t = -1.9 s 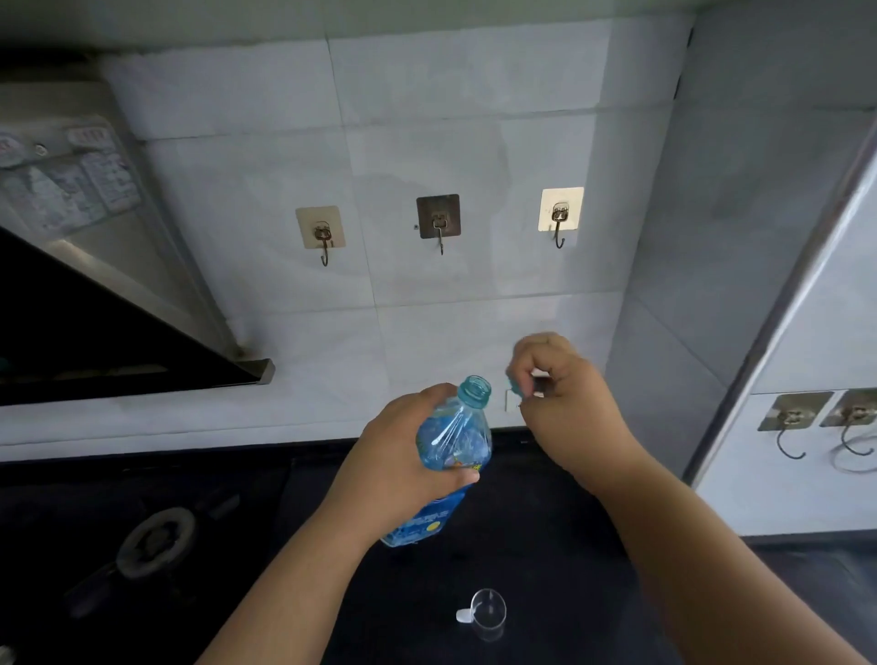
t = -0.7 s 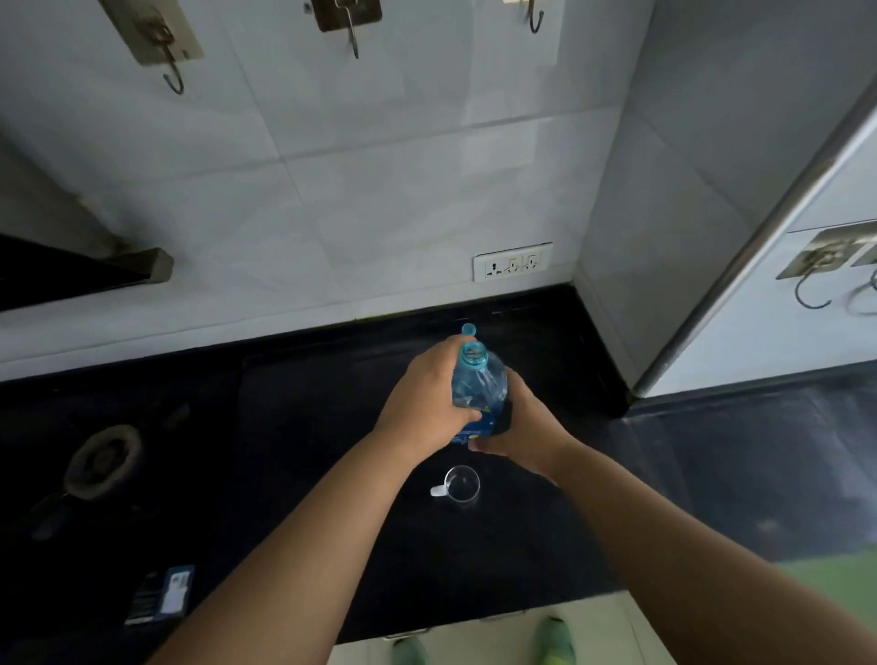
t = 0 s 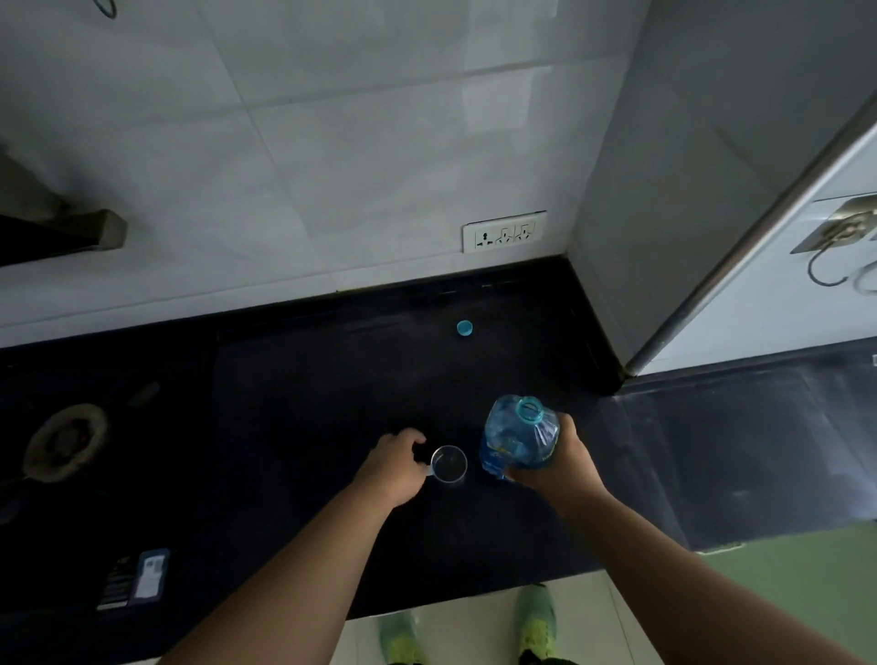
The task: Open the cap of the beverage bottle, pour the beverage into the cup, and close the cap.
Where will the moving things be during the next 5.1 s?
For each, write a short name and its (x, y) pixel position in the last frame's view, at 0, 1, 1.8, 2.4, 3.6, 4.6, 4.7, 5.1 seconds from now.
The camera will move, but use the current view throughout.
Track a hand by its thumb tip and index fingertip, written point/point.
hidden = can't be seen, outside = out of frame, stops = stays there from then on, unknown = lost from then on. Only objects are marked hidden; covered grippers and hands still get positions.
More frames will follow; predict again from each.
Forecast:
blue plastic beverage bottle: (517, 437) (513, 346) (510, 251) (521, 243) (532, 243) (502, 347) (499, 367) (475, 408)
small clear cup with white handle: (448, 465) (411, 358) (343, 299) (342, 302) (362, 319) (340, 356) (345, 376) (378, 412)
left hand: (424, 462)/(424, 433) (392, 357)/(398, 383) (317, 290)/(315, 333) (316, 292)/(312, 334) (327, 308)/(336, 343) (315, 364)/(327, 388) (323, 386)/(337, 405) (363, 429)/(378, 438)
right hand: (507, 479)/(538, 420) (493, 379)/(533, 311) (505, 289)/(492, 194) (515, 281)/(496, 191) (525, 283)/(502, 193) (485, 378)/(518, 310) (480, 395)/(515, 332) (455, 435)/(490, 378)

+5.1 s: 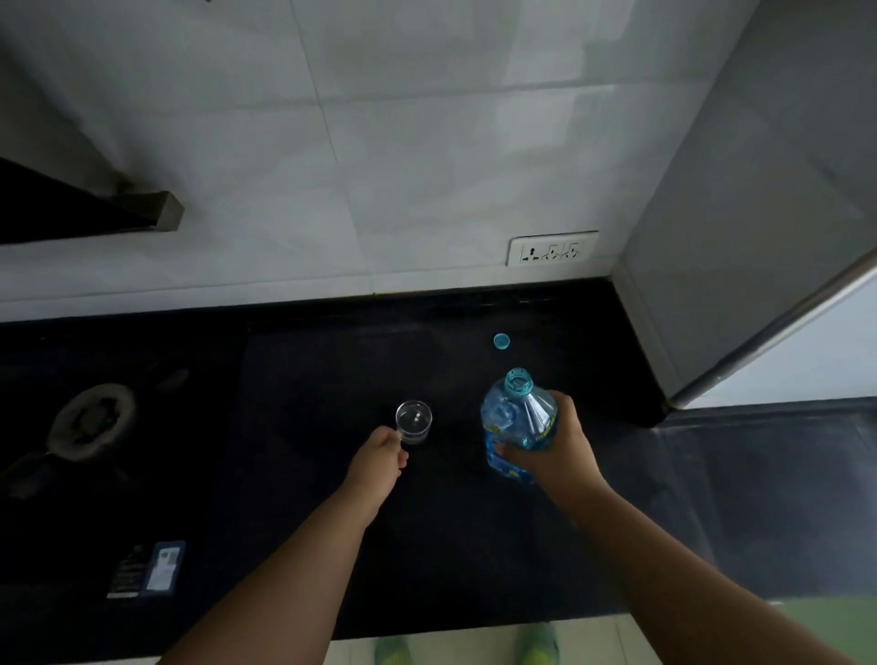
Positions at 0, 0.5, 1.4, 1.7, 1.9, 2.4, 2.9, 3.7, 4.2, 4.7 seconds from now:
blue plastic beverage bottle: (518, 428) (504, 437) (464, 466) (464, 463) (466, 459) (470, 460) (440, 466) (393, 465) (387, 456) (387, 456)
light blue bottle cap: (502, 341) (502, 341) (502, 341) (502, 341) (502, 341) (502, 341) (502, 341) (332, 328) (338, 371) (360, 368)
left hand: (394, 437)/(408, 448) (401, 439)/(412, 445) (466, 504)/(461, 434) (466, 497)/(460, 429) (471, 491)/(458, 427) (481, 489)/(463, 428) (453, 495)/(421, 438) (407, 489)/(373, 446) (402, 484)/(368, 436) (401, 486)/(366, 439)
right hand: (495, 454)/(535, 397) (495, 474)/(519, 414) (519, 464)/(493, 440) (514, 393)/(507, 379) (489, 370)/(496, 330) (524, 410)/(513, 395) (416, 358)/(408, 343) (347, 342)/(341, 332) (378, 368)/(371, 346) (363, 374)/(352, 373)

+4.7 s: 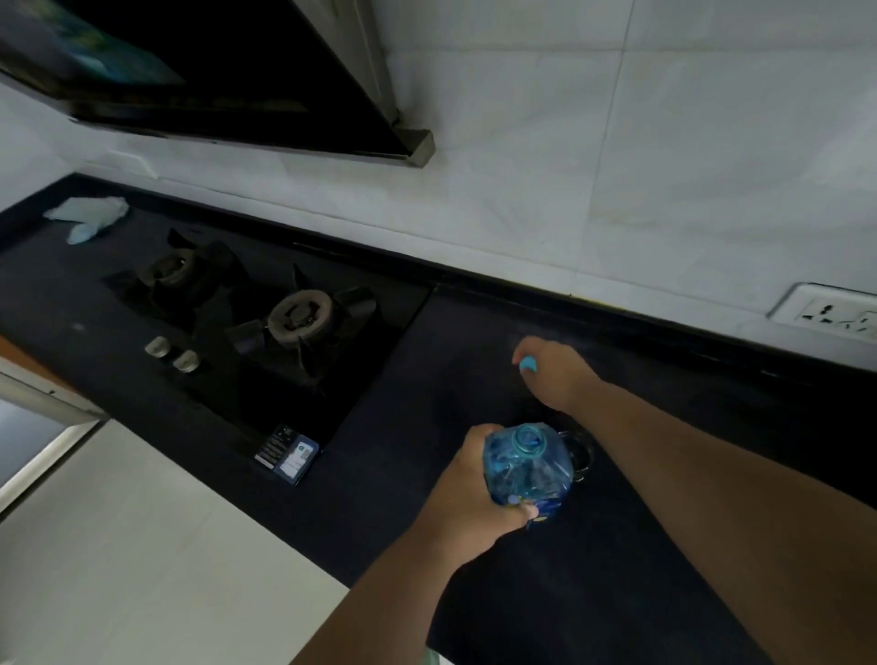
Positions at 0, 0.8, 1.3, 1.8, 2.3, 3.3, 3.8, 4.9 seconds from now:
blue plastic beverage bottle: (528, 470) (498, 394) (237, 529) (76, 535) (79, 509) (118, 524) (169, 521) (471, 640)
left hand: (531, 511)/(513, 439) (520, 519)/(477, 282) outside/(273, 359) unknown

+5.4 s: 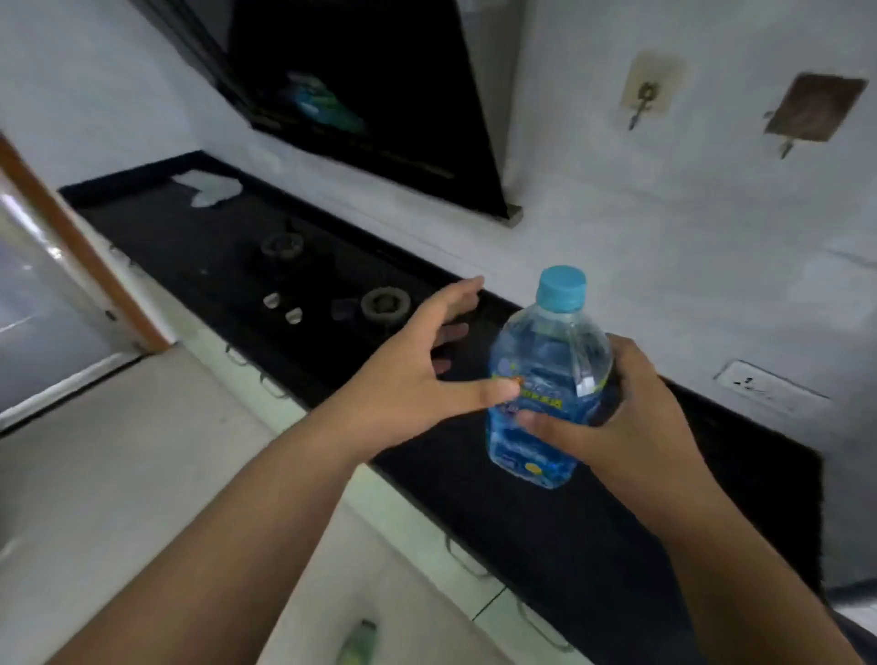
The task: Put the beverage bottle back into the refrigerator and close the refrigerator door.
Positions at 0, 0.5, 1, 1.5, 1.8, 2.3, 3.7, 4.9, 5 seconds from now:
blue plastic beverage bottle: (545, 391) (173, 438) outside outside outside hidden hidden outside outside
light blue bottle cap: (560, 288) (152, 356) outside outside outside hidden hidden outside outside
left hand: (510, 391)/(485, 282) (111, 515)/(80, 420) outside outside outside unknown
right hand: (521, 424)/(566, 346) (169, 489)/(167, 387) outside outside outside unknown

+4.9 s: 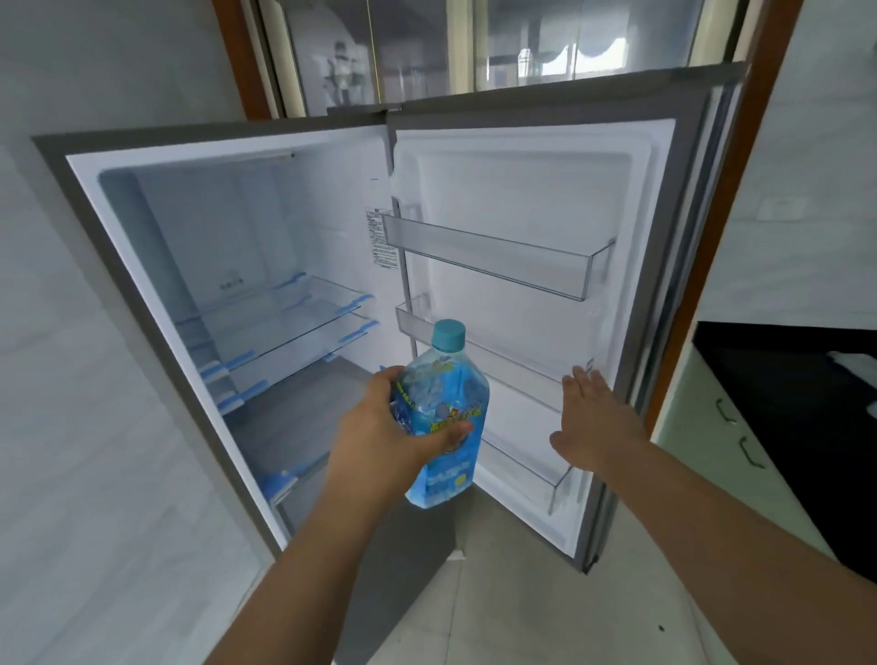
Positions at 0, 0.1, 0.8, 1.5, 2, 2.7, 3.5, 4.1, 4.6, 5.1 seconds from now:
blue plastic beverage bottle: (443, 422) (435, 418) (300, 384) (266, 312) (273, 360) (277, 377) (280, 374) (260, 359) stops
light blue bottle cap: (448, 335) (441, 334) (291, 307) (229, 261) (211, 367) (222, 399) (221, 397) hidden hidden hidden
dark gray upper refrigerator door: (541, 308) (415, 326) stops
left hand: (468, 428)/(415, 376) (461, 425)/(408, 372) (292, 373)/(268, 335) (270, 321)/(237, 295) (261, 338)/(256, 348) (262, 372)/(254, 384) (271, 374)/(247, 393) (252, 388)/(239, 374) (262, 375)/(245, 369) (336, 343)/(340, 334)
right hand: (559, 427)/(569, 368) (524, 426)/(543, 365) (301, 433)/(309, 391) (277, 331)/(286, 299) (304, 377)/(297, 333) (303, 389)/(289, 348) (304, 384)/(305, 344) (293, 350)/(291, 349) (311, 354)/(304, 345) (362, 337)/(365, 317)

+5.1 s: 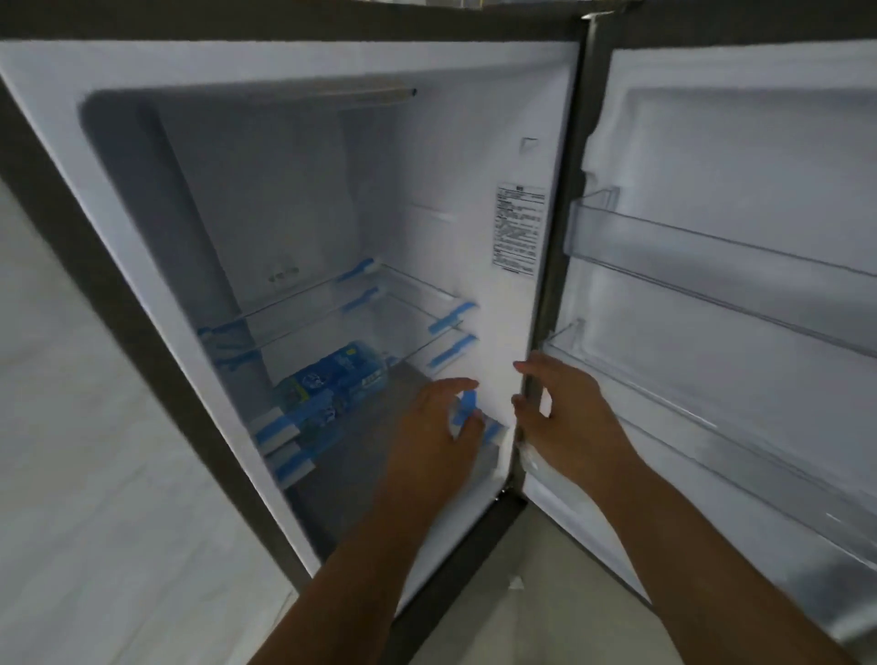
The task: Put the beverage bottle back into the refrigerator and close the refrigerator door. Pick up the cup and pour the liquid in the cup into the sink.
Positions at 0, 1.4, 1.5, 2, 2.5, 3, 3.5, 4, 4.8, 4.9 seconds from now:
dark gray upper refrigerator door: (733, 350) outside outside (667, 556) (466, 418) (392, 373) (394, 307) hidden hidden hidden
left hand: (472, 408)/(474, 390) outside/(825, 611) (830, 661)/(768, 592) outside (375, 650)/(343, 636) (270, 561)/(250, 542) (610, 617)/(600, 565) unknown
right hand: (515, 402)/(514, 366) outside outside outside (321, 642)/(363, 537) (243, 588)/(233, 465) outside/(732, 603) unknown

